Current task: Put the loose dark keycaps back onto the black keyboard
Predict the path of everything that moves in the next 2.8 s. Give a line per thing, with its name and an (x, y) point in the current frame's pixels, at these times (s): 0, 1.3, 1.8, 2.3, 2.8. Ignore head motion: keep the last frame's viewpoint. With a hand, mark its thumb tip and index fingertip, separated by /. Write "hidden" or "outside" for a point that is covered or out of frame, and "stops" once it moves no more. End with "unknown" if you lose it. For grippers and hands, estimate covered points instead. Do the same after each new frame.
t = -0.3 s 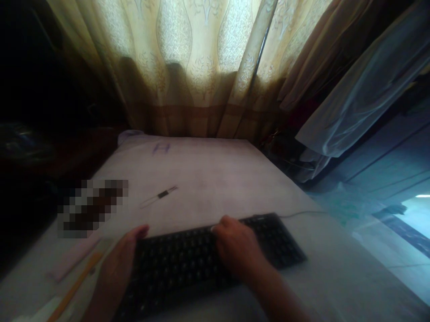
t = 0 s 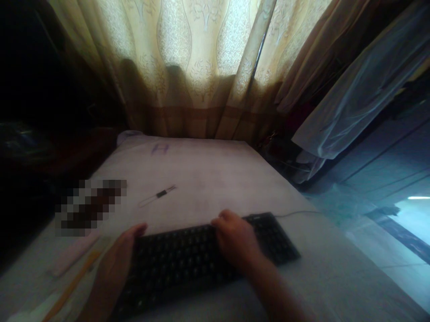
small white cleaning wad: (213, 224) (194, 228) (182, 236) (178, 236) (157, 240)
left hand: (132, 234)/(142, 227) (124, 233)/(139, 227) (122, 232)/(139, 227) (110, 229)/(135, 226) (106, 230)/(133, 226)
right hand: (222, 228)/(216, 232) (204, 232)/(194, 232) (190, 240)/(186, 246) (186, 242)/(183, 247) (163, 248)/(158, 248)

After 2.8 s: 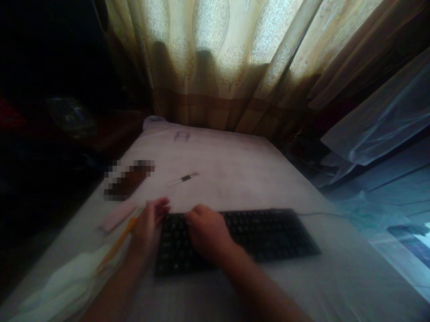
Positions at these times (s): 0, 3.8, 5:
small white cleaning wad: (186, 216) (253, 214) (250, 218)
left hand: (149, 199)/(165, 201) (157, 208)/(158, 204) (160, 207)/(165, 205)
right hand: (191, 223)/(186, 223) (259, 216)/(253, 216) (256, 222)/(248, 218)

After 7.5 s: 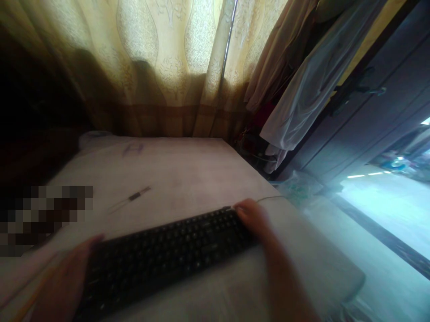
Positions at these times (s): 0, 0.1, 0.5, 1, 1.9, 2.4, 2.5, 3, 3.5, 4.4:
small white cleaning wad: (234, 207) (238, 207) hidden hidden (166, 240) (139, 252) (131, 257) (104, 261) (105, 264) (155, 255)
right hand: (240, 209)/(234, 208) (242, 208)/(236, 206) (249, 207)/(246, 207) (248, 204)/(246, 206) (174, 241)/(166, 244) (145, 254)/(139, 257) (139, 257)/(132, 260) (105, 269)/(106, 271) (110, 266)/(108, 268) (163, 255)/(152, 256)

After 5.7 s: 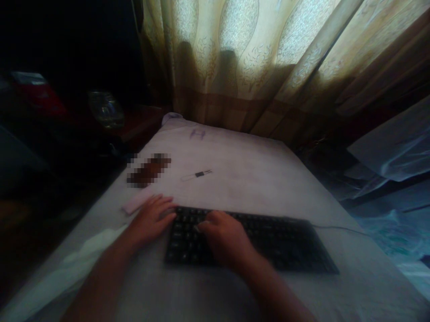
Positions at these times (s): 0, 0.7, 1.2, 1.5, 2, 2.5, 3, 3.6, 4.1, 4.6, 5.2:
small white cleaning wad: (198, 228) (178, 225) (213, 226) (218, 227) (225, 228) (260, 220) (264, 212) (239, 228) (278, 229) (304, 234) (263, 232)
left hand: (174, 214)/(176, 206) (175, 214)/(176, 206) (174, 213)/(176, 206) (174, 212)/(176, 206) (175, 211)/(176, 205) (178, 208)/(179, 203) (169, 215)/(173, 208) (179, 207)/(179, 203) (178, 207)/(179, 205) (171, 211)/(172, 209) (174, 210)/(171, 202)
right hand: (205, 230)/(200, 230) (182, 229)/(179, 227) (221, 232)/(211, 228) (228, 233)/(216, 228) (236, 235)/(224, 228) (267, 229)/(257, 218) (271, 221)/(263, 211) (248, 238)/(238, 230) (289, 238)/(278, 228) (309, 236)/(299, 233) (273, 243)/(261, 234)

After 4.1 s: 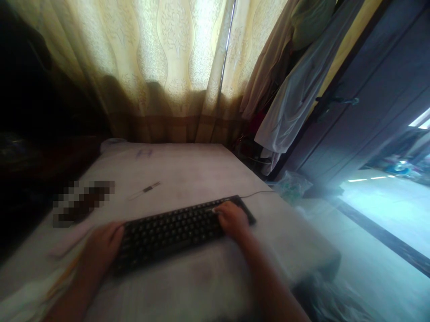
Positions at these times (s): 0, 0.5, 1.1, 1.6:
small white cleaning wad: (214, 210) (232, 207) (205, 217) (207, 217)
left hand: (123, 227)/(127, 225) (115, 233)/(119, 232) (118, 231)/(119, 226) (118, 232)/(118, 227)
right hand: (222, 213)/(215, 210) (233, 207)/(230, 207) (212, 222)/(203, 220) (215, 221)/(205, 219)

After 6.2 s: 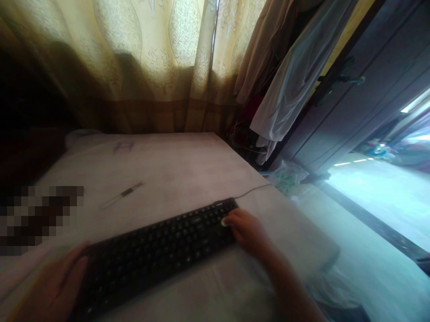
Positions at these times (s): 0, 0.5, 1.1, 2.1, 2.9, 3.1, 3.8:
small white cleaning wad: (224, 222) (226, 219) (222, 228) (177, 245) (186, 239) (197, 234) (134, 264)
right hand: (236, 226)/(224, 224) (236, 222)/(226, 221) (231, 232)/(221, 231) (189, 245)/(177, 248) (197, 240)/(185, 243) (208, 236)/(196, 237) (142, 264)/(137, 267)

